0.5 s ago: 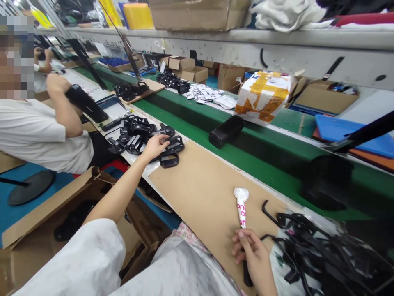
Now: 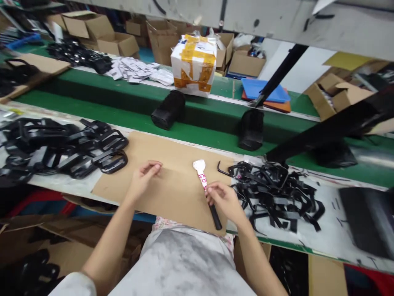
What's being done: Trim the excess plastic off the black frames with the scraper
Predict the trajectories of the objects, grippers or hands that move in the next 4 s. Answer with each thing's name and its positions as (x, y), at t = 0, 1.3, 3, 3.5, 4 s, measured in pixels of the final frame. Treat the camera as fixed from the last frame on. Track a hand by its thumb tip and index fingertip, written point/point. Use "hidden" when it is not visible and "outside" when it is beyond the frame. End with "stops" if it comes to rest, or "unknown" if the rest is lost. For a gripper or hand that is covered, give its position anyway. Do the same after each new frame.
hammer with white-wrapped head: (207, 194) (202, 177) stops
left hand: (160, 166)/(161, 167) (141, 216)/(148, 212) unknown
right hand: (208, 187)/(206, 189) (168, 207)/(169, 207) (146, 201)/(151, 198) stops

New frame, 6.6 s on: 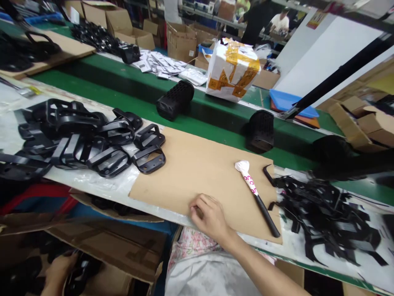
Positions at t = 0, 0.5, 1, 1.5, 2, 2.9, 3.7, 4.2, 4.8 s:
bunch of black plastic frames: hidden hidden (157, 227) (218, 167) (198, 156) stops
black oval plastic frame: hidden hidden hidden (258, 164) (241, 181) (258, 210) (239, 198) (234, 198) (240, 189)
right hand: (195, 208)/(192, 211) (196, 209)/(192, 212) (227, 202)/(216, 195) (270, 170)/(259, 170) (248, 197)/(251, 193) (273, 212)/(260, 209) (278, 168)/(275, 172) (284, 166)/(284, 172) (288, 206)/(284, 201)

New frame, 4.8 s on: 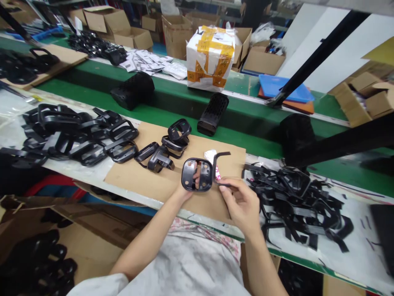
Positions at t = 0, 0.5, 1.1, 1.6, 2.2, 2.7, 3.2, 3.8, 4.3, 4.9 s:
black oval plastic frame: (197, 175) (200, 178) (204, 181) (226, 182) (225, 181) (228, 185) (224, 186) (222, 188) stops
black U-shaped plastic handle: (215, 163) (201, 176) (192, 173) (210, 174) (208, 174) (210, 176) (206, 177) (203, 181) stops
right hand: (220, 187)/(218, 183) (208, 195)/(198, 189) (217, 190)/(213, 178) (213, 188)/(226, 161) (212, 187)/(224, 162) (216, 191)/(228, 164) (211, 193)/(225, 165) (210, 195)/(222, 164) stops

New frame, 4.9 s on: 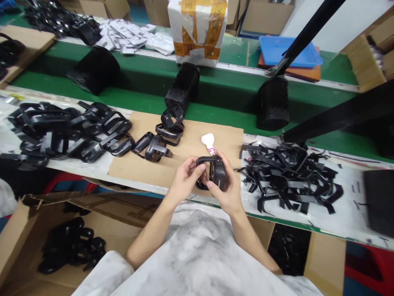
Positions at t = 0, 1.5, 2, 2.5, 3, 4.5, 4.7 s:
hammer with white-wrapped head: (212, 152) (212, 152) (212, 152) (212, 152) (212, 152) (225, 181) (221, 178)
black oval plastic frame: (217, 173) (217, 176) (220, 170) (206, 165) (200, 163) (212, 152) (212, 151)
black U-shaped plastic handle: (199, 167) (198, 176) (200, 172) (193, 156) (189, 155) (203, 149) (202, 148)
left hand: (206, 164)/(205, 166) (200, 159)/(202, 172) (195, 156)/(203, 170) unknown
right hand: (206, 180)/(217, 151) (208, 186)/(213, 154) (211, 178)/(216, 149) (198, 176)/(199, 145) (195, 177)/(201, 146) (225, 193)/(221, 185) (222, 189)/(221, 178)

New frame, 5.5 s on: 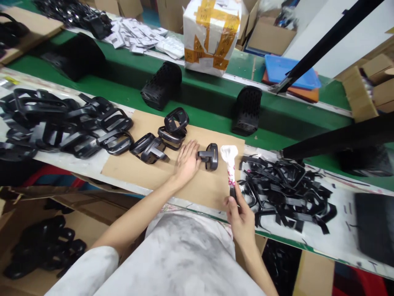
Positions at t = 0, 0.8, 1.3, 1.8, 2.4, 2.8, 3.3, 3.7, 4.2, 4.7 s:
hammer with white-wrapped head: (231, 181) (217, 189) (249, 169) (238, 167) (230, 169) (226, 174) (223, 178) (221, 180) (222, 181) (240, 183)
black oval plastic frame: (212, 156) (210, 157) (208, 167) (217, 166) (220, 170) (220, 163) (212, 154) stops
black U-shaped plastic handle: (203, 154) (201, 155) (195, 153) (201, 157) (210, 167) (212, 157) (204, 150) stops
left hand: (196, 158)/(200, 144) (196, 158)/(199, 145) (205, 160)/(207, 164) (212, 165)/(216, 159) (205, 181)/(205, 161) (207, 158)/(212, 151) (199, 152)/(204, 144) stops
right hand: (227, 198)/(229, 183) (220, 200)/(221, 186) (225, 189)/(231, 181) (217, 187)/(221, 183) (220, 173)/(221, 174) unknown

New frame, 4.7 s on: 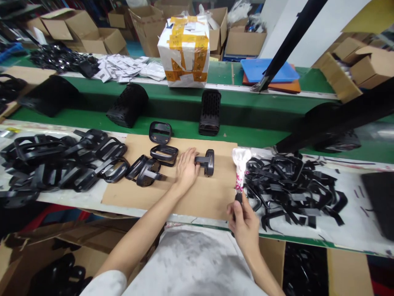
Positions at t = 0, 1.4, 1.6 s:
hammer with white-wrapped head: (239, 187) (226, 207) (226, 207)
black oval plastic frame: (209, 163) (214, 186) (229, 212)
black U-shaped plastic handle: (201, 160) (190, 181) (201, 204)
left hand: (196, 164)/(199, 154) (210, 176)/(211, 170) (217, 183)/(221, 173)
right hand: (232, 200)/(230, 188) (232, 193)/(220, 182) (222, 189)/(219, 182)

